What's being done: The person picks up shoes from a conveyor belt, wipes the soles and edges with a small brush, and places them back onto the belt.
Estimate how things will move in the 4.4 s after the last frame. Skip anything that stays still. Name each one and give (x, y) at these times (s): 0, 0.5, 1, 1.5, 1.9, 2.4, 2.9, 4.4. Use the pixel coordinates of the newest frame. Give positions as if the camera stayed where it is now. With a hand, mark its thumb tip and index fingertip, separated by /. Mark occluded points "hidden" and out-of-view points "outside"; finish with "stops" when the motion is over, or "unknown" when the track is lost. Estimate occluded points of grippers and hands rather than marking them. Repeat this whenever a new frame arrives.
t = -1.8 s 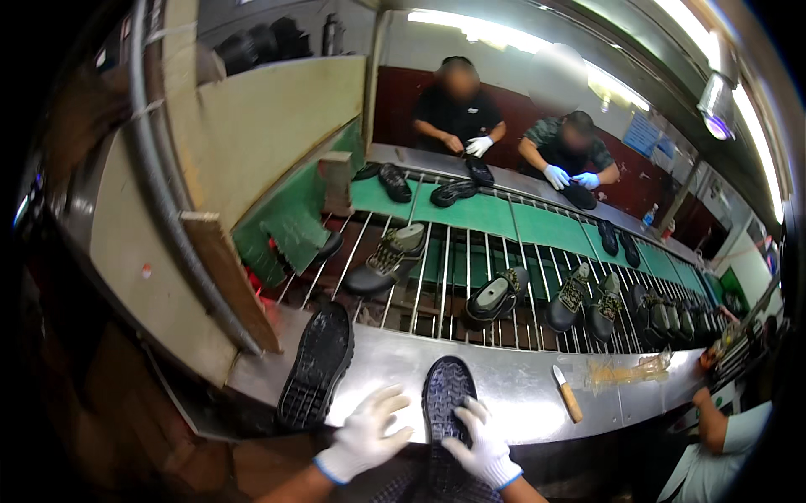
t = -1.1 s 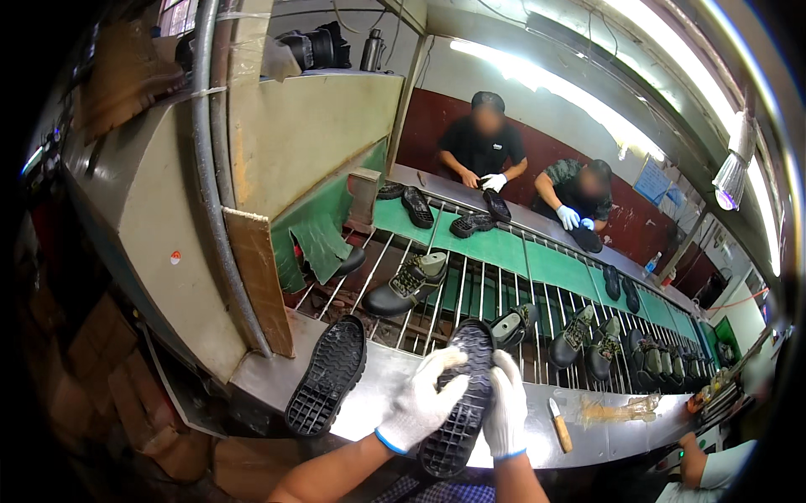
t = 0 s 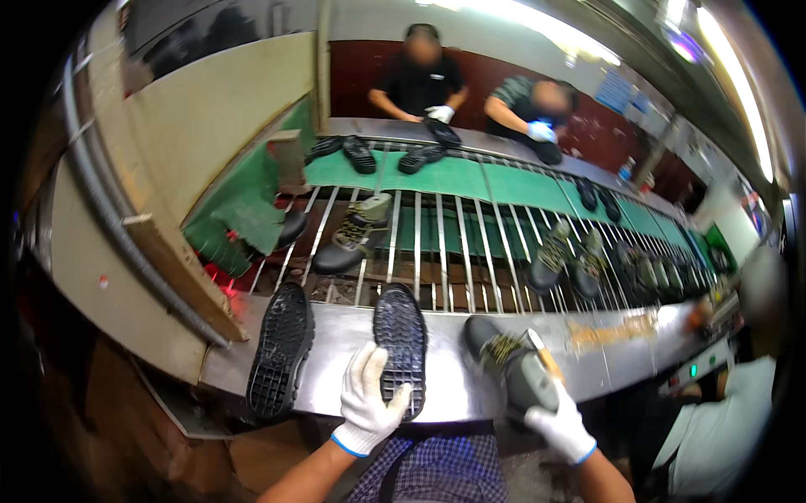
black rubber shoe sole: (399, 350) (399, 355) (399, 355) (379, 349) (440, 374) (454, 448) (452, 447) (459, 452)
black shoe upper with yellow-flecked laces: (511, 362) (490, 459) (475, 450) (463, 443) (491, 448) (464, 480) (469, 483) (470, 500)
left hand: (410, 386)/(394, 356) (503, 410)/(491, 388) (533, 479)/(545, 446) (396, 289)/(376, 276) (426, 302)/(440, 302) (460, 433)/(473, 397) (461, 478)/(480, 414) (474, 479)/(469, 414)
right hand: (528, 411)/(542, 371) outside/(500, 465) (556, 424)/(510, 404) (481, 443)/(461, 441) (503, 444)/(460, 448) (489, 474)/(453, 478) (476, 474)/(455, 472) (509, 455)/(504, 418)

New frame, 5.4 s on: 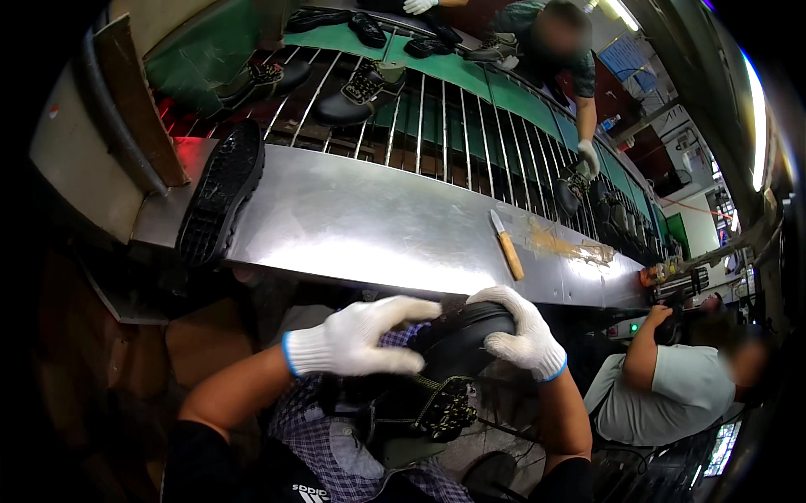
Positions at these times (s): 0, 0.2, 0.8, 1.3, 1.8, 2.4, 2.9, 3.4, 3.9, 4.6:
black rubber shoe sole: (422, 337) (409, 344) (407, 349) (420, 317) (405, 274) (401, 320) (408, 318) (408, 324) (406, 282) (433, 297)
black shoe upper with yellow-flecked laces: (441, 390) (427, 392) (433, 388) (426, 383) (381, 359) (363, 363) (366, 360) (362, 357) (364, 354) (423, 342)
left hand: (414, 359)/(432, 301) (377, 392)/(400, 325) (391, 379)/(419, 327) (410, 347)/(405, 311) (389, 258)/(401, 255) (407, 275)/(398, 273) (417, 266)/(390, 276) (396, 247)/(393, 258) (393, 251)/(400, 241) (323, 221)/(380, 246)
right hand: (475, 351)/(472, 300) (472, 350)/(465, 297) (474, 340)/(469, 297) (462, 343)/(471, 273) (416, 305)/(395, 286) (402, 336)/(415, 303) (411, 328)/(418, 305) (400, 403)/(406, 346) (406, 286)/(401, 274) (532, 398)/(509, 292)

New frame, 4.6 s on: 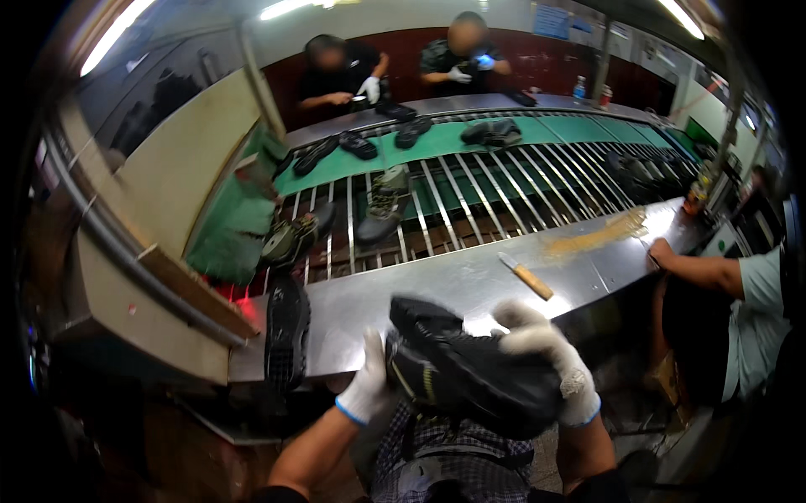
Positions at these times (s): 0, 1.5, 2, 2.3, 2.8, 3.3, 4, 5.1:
black rubber shoe sole: (460, 352) (471, 411) (472, 410) (476, 405) (449, 429) (443, 408) (436, 409) (440, 295)
black shoe upper with yellow-flecked laces: (463, 387) (460, 373) (471, 373) (479, 371) (432, 372) (430, 371) (433, 386) (444, 325)
small knife with wooden handle: (525, 275) (525, 275) (525, 275) (525, 275) (525, 275) (525, 275) (525, 275) (561, 265)
left hand: (367, 328)/(424, 327) (468, 431)/(457, 393) (470, 424)/(461, 395) (473, 419)/(465, 390) (447, 444)/(436, 407) (445, 423)/(425, 396) (440, 431)/(429, 381) (417, 362)/(387, 346)
right hand: (541, 404)/(511, 326) (470, 434)/(480, 390) (474, 432)/(481, 390) (476, 430)/(488, 388) (452, 444)/(451, 402) (447, 430)/(449, 385) (445, 425)/(433, 373) (566, 282)/(559, 260)

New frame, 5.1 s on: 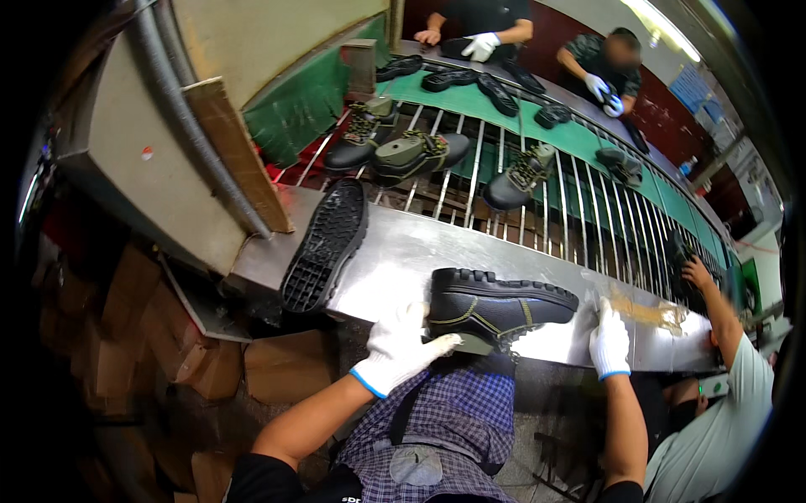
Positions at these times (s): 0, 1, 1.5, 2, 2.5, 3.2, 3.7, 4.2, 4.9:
black rubber shoe sole: (504, 285) (514, 280) (521, 273) (516, 267) (516, 265) (518, 265) (486, 268) (493, 267) (523, 263)
black shoe upper with yellow-flecked laces: (494, 317) (506, 299) (498, 304) (496, 301) (492, 300) (499, 302) (474, 302) (480, 294) (505, 295)
small knife with wooden handle: (604, 308) (477, 308) (549, 313) (537, 301) (513, 303) (528, 305) (524, 336) (471, 290) (587, 315)
left hand: (451, 341)/(426, 310) (460, 317)/(464, 261) (464, 327)/(481, 258) (471, 326)/(489, 258) (471, 317)/(489, 263) (476, 324)/(511, 268) (430, 327)/(423, 251) (451, 329)/(424, 250) (477, 321)/(479, 247)
right hand: (600, 325)/(604, 302) (476, 320)/(491, 317) (540, 325)/(552, 318) (529, 308)/(540, 301) (499, 317)/(510, 315) (523, 315)/(533, 310) (515, 353)/(532, 327) (472, 325)/(478, 287) (557, 310)/(564, 305)

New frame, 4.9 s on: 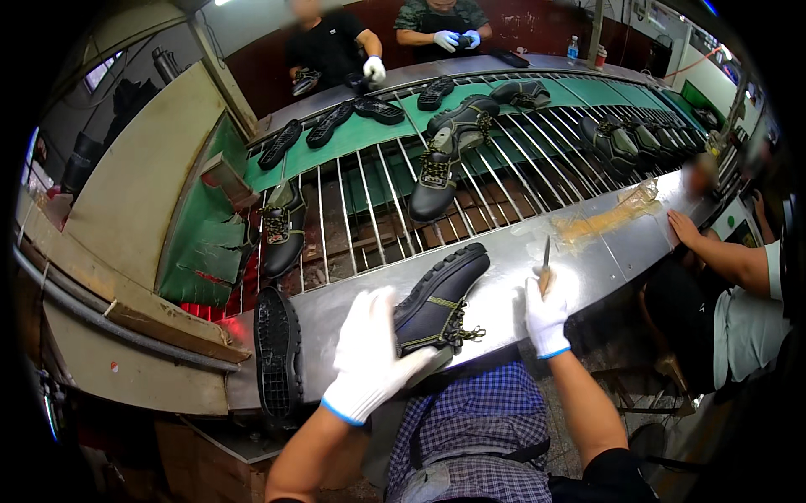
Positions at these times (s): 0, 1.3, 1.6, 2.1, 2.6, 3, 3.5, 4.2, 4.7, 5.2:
black rubber shoe sole: (437, 275) (400, 302) (402, 308) (365, 312) (362, 313) (360, 314) (358, 311) (359, 309) (369, 308) (354, 319)
black shoe upper with yellow-flecked laces: (438, 314) (408, 343) (401, 352) (404, 347) (401, 346) (398, 344) (399, 345) (396, 343) (380, 342) (384, 349)
small knife with wooden handle: (545, 270) (451, 328) (438, 337) (462, 310) (447, 312) (531, 284) (450, 302) (472, 313) (455, 321) (449, 304)
left hand: (427, 352)/(386, 289) (407, 339)/(398, 297) (407, 341)/(399, 305) (442, 342)/(423, 273) (439, 336)/(417, 271) (438, 328)/(412, 271) (431, 313)/(415, 263) (436, 328)/(437, 287) (378, 332)/(375, 287) (412, 328)/(386, 302)
right hand: (512, 285)/(519, 274) (448, 351)/(460, 333) (433, 352)/(444, 343) (458, 321)/(468, 315) (441, 323)/(446, 326) (508, 300)/(507, 301) (434, 321)/(447, 315) (470, 308)/(472, 331) (453, 345)/(457, 325) (436, 319)/(440, 328)

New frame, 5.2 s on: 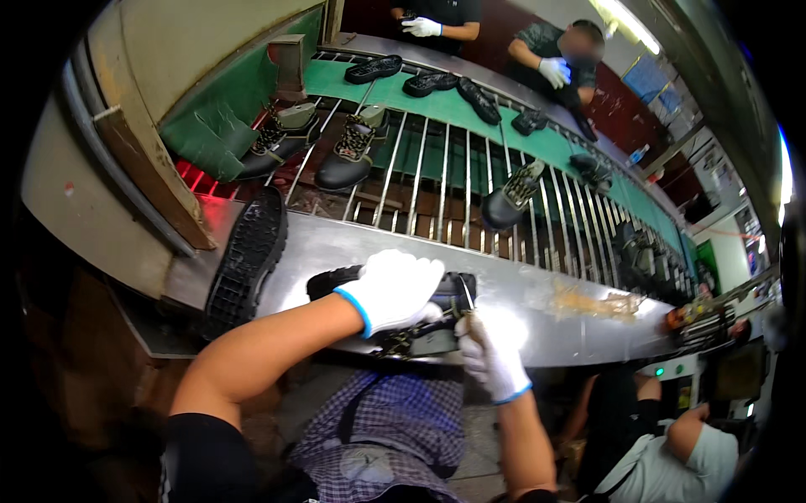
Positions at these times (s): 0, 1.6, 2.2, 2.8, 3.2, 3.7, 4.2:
black rubber shoe sole: (390, 279) (399, 272) (410, 319) (586, 235) (561, 234) stops
black shoe upper with yellow-flecked laces: (405, 324) (397, 313) (381, 328) (584, 222) (572, 221) stops
small knife with wooden handle: (472, 312) hidden (543, 321) stops
left hand: (438, 317)/(425, 279) (380, 394)/(381, 365) (381, 349)/(361, 305) (356, 316)/(347, 296) (349, 280)/(341, 255) (409, 287)/(407, 264) (386, 283)/(383, 264)
right hand: (466, 321)/(462, 330) (515, 293)/(529, 279) (409, 366)/(408, 335) (560, 243)/(579, 233) (435, 231)/(433, 230) (441, 225)/(435, 228) (444, 224)/(441, 224)

